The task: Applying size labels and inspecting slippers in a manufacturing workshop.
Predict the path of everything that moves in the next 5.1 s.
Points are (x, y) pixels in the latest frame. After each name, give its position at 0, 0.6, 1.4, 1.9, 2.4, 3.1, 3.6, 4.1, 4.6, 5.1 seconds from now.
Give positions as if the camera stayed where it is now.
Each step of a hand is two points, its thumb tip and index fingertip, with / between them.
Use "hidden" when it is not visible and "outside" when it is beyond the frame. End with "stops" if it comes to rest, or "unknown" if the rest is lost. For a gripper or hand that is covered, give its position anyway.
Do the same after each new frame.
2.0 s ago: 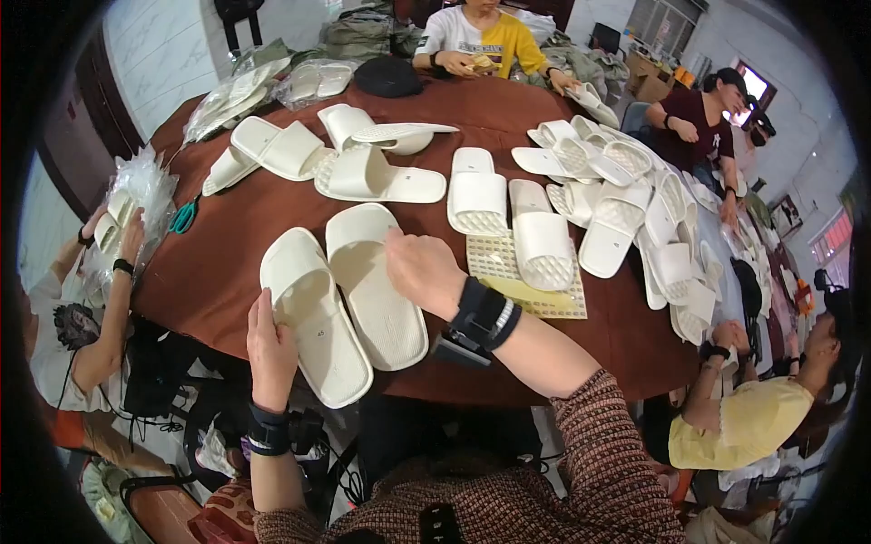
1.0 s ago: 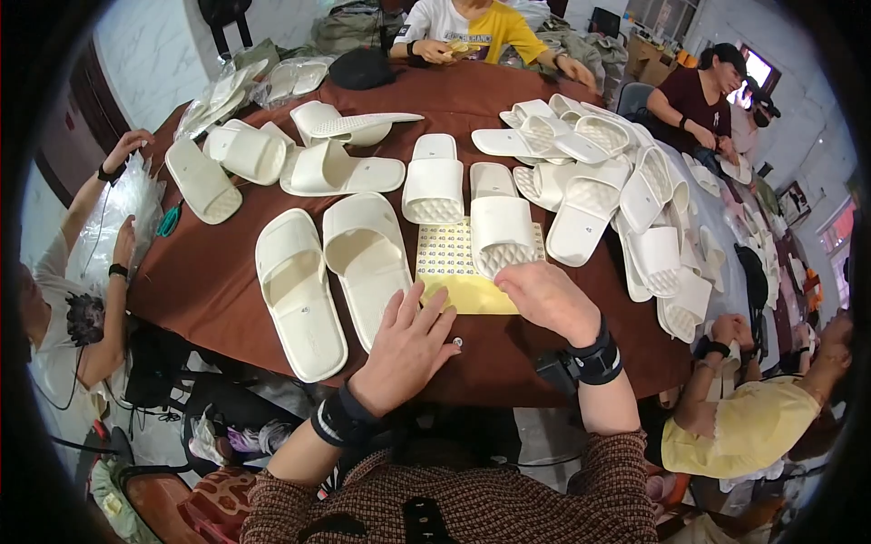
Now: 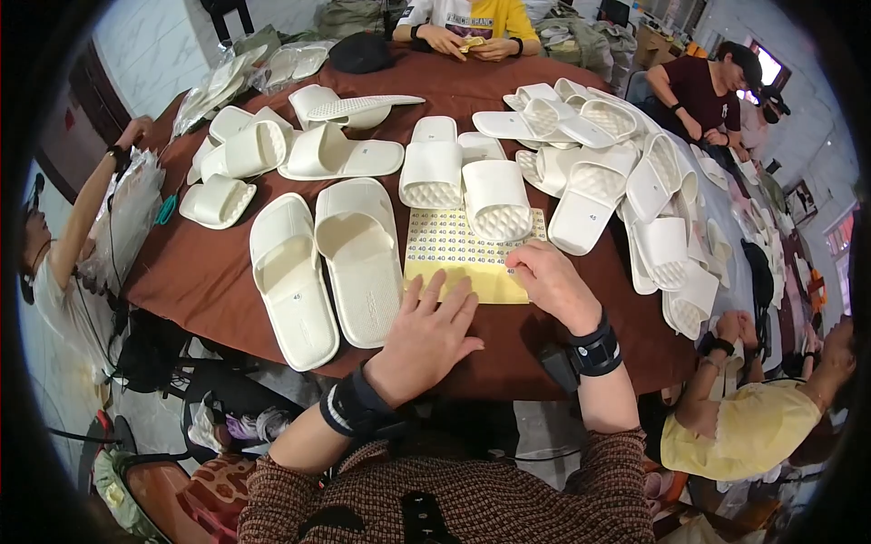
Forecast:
yellow size sticker sheet: (465, 257) (466, 256) (466, 256) (466, 256) (464, 255) (462, 256) (459, 255) (437, 249) stops
small round size sticker: hidden hidden hidden hidden hidden hidden (519, 264) (529, 256) (368, 278) (368, 277)
left hand: (475, 343)/(471, 296) (496, 336)/(497, 289) (496, 337)/(496, 291) (496, 338)/(497, 291) (498, 339)/(499, 290) (500, 338)/(499, 290) (500, 336)/(497, 289) (502, 351)/(498, 304) (380, 342)/(359, 310) (384, 343)/(360, 309)
right hand: (518, 268)/(513, 264) (521, 267)/(514, 265) (525, 266)/(516, 262) (525, 268)/(520, 262) (518, 272)/(518, 264) (518, 272)/(518, 265) (522, 264)/(522, 258) (534, 253)/(532, 248) (374, 269)/(376, 267) (371, 275)/(370, 267)

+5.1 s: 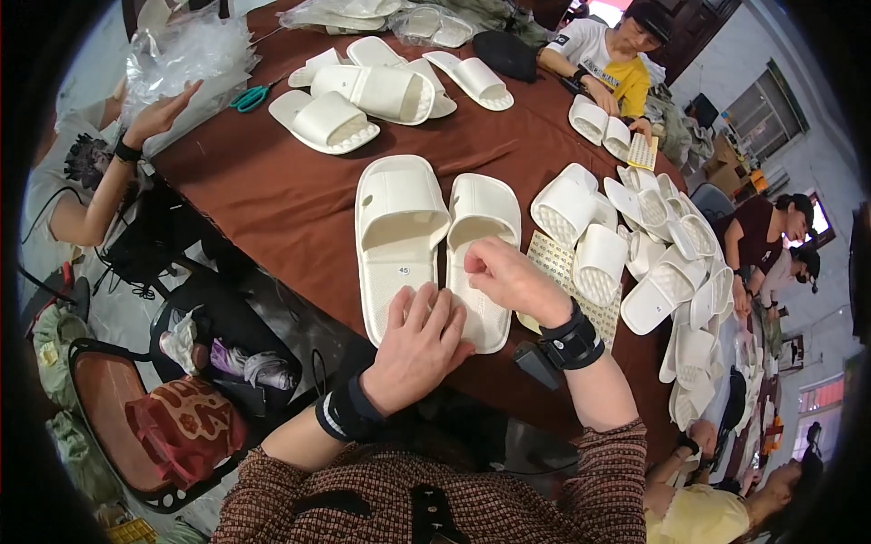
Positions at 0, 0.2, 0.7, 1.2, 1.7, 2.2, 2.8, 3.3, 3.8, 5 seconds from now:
smooth white slipper: (400, 248) (400, 248) (400, 248) (400, 248) (400, 248) (400, 248) (400, 248) (400, 248) (399, 249) (367, 221)
left hand: (462, 347)/(460, 308) (461, 349)/(459, 307) (463, 348)/(458, 309) (461, 343)/(459, 304) (457, 345)/(456, 307) (463, 345)/(458, 310) (460, 344)/(456, 310) (427, 334)/(429, 296) (391, 222)/(396, 175) (350, 212)/(329, 166)
right hand: (472, 277)/(475, 269) (472, 275)/(477, 265) (470, 279)/(474, 266) (468, 270)/(474, 257) (466, 276)/(471, 266) (470, 277)/(474, 271) (471, 272)/(477, 265) (483, 254)/(486, 241) (470, 216)/(482, 180) (512, 235)/(506, 230)

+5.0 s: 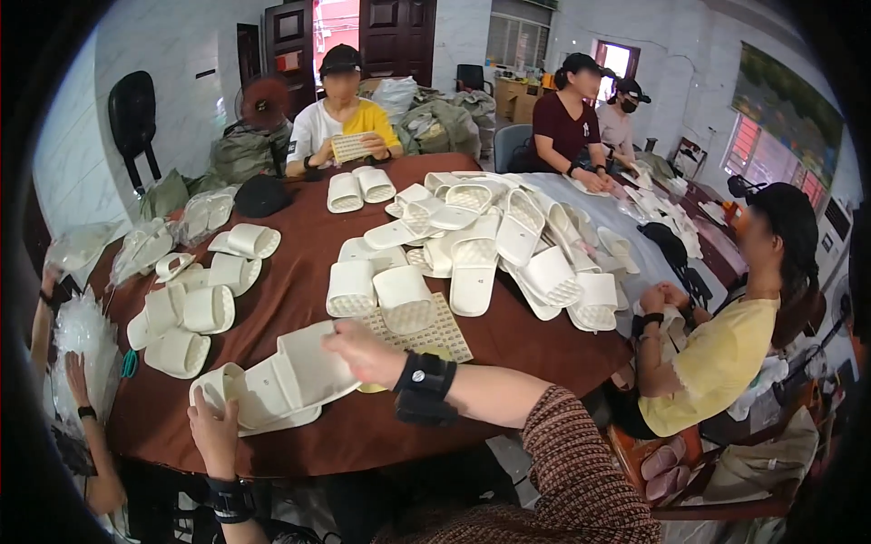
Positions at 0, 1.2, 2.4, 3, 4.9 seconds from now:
smooth white slipper: (245, 403) (234, 402) (509, 316) (518, 295) (512, 297)
smooth white slipper: (299, 373) (274, 395) (541, 318) (539, 296) (530, 295)
white slipper with textured insole: (177, 351) (177, 351) (177, 351) (177, 351) (234, 370)
left hand: (229, 405)/(195, 385) (221, 413)/(207, 399) (291, 447)/(285, 428) (305, 440)/(295, 424) (224, 356)/(224, 355)
right hand: (320, 341)/(315, 340) (270, 384)/(268, 391) (564, 336)/(575, 316) (532, 330)/(525, 291) (353, 376)/(344, 377)

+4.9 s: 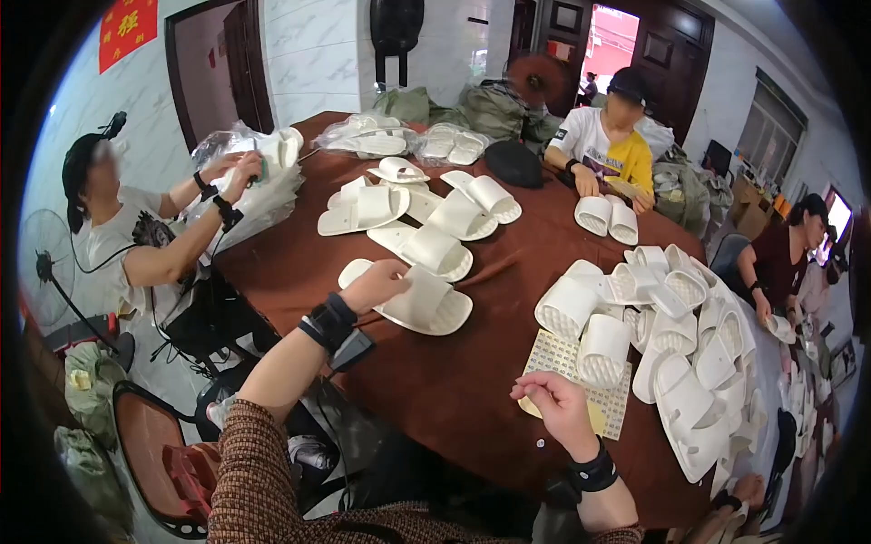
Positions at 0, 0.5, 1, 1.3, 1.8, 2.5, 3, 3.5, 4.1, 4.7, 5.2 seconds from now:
white slipper with textured insole: (408, 296) (410, 297) (410, 297) (443, 353) (447, 359) (498, 350) stops
white slipper with textured insole: (422, 249) (428, 256) (460, 294) (464, 303) (464, 303) (443, 359) (441, 351) stops
left hand: (412, 282)/(410, 279) (422, 256)/(415, 260) (440, 303)/(446, 299) (452, 318)/(452, 309) (457, 328)/(462, 326) (453, 322)/(470, 325) (473, 428)/(490, 407) (483, 432)/(495, 408) stops
right hand: (528, 389)/(521, 384) (524, 392)/(516, 387) (517, 392)/(508, 386) (513, 393)/(503, 387) (513, 391)/(506, 383) (529, 375)/(534, 352) (529, 381)/(525, 364) (529, 384)/(524, 370) (521, 371)/(513, 359) (517, 375)/(507, 359) (514, 371)/(506, 357)

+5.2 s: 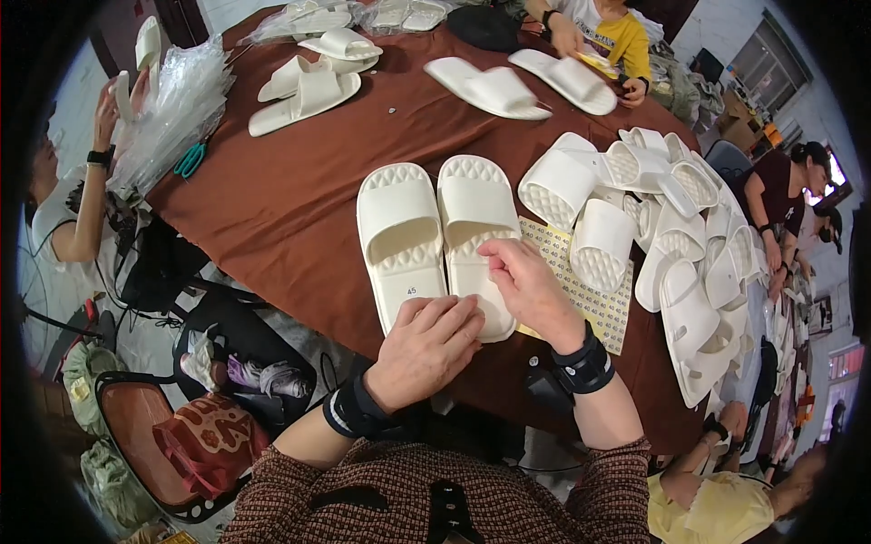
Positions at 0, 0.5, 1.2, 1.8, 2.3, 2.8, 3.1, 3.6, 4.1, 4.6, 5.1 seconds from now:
small round size sticker: (492, 273) (492, 273) (459, 267) (470, 279) (470, 279) (470, 279) hidden hidden hidden hidden hidden
left hand: (468, 346)/(481, 315) (468, 345)/(481, 316) (469, 341)/(476, 321) (468, 340)/(478, 321) (467, 340)/(477, 321) (468, 338)/(479, 320) (466, 339)/(477, 319) (466, 340)/(477, 322) (464, 336)/(476, 316) (381, 281)/(385, 241) (387, 233)/(391, 192)
right hand: (497, 268)/(486, 251) (503, 267)/(492, 254) (469, 269)/(462, 262) (472, 264)/(465, 248) (468, 272)/(463, 251) (469, 259)/(463, 245) (467, 270)/(461, 251) (473, 285)/(458, 250) (470, 276)/(461, 247) (473, 257)/(468, 226) (479, 227)/(487, 175)

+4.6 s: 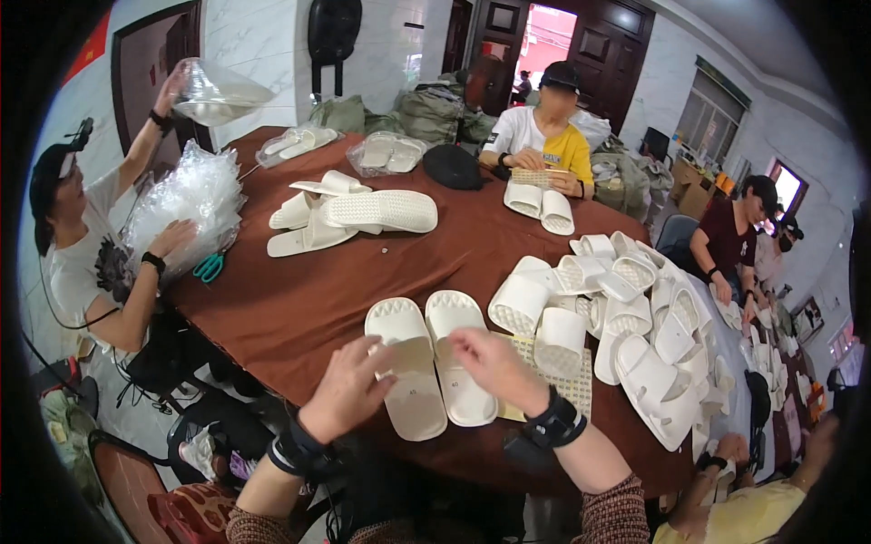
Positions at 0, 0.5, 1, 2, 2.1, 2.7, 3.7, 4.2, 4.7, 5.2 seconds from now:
white slipper with textured insole: (461, 358) (460, 353) (455, 364) (613, 224) (638, 216) (693, 289) (690, 281) stops
white slipper with textured insole: (406, 369) (408, 364) (381, 350) (568, 245) (593, 219) (675, 269) stops
white slipper with patterned sole: (381, 211) (381, 211) (381, 211) (381, 211) (381, 211) (381, 211) (381, 211) (381, 211) (396, 212) (428, 205)
left hand: (386, 382)/(390, 351) (387, 348)/(388, 315) (347, 338)/(351, 290) (440, 359)/(450, 311) (430, 364)/(442, 319) (392, 389)/(400, 352) (356, 259)/(356, 228) (338, 237)/(342, 192) (349, 231)/(358, 198) (379, 229)/(375, 216)
right hand: (457, 361)/(451, 338) (459, 339)/(462, 298) (463, 341)/(469, 288) (646, 220)/(676, 209) (673, 222)/(701, 220) (687, 300)/(696, 296) (452, 389)/(441, 386) (458, 400)/(446, 397) stops

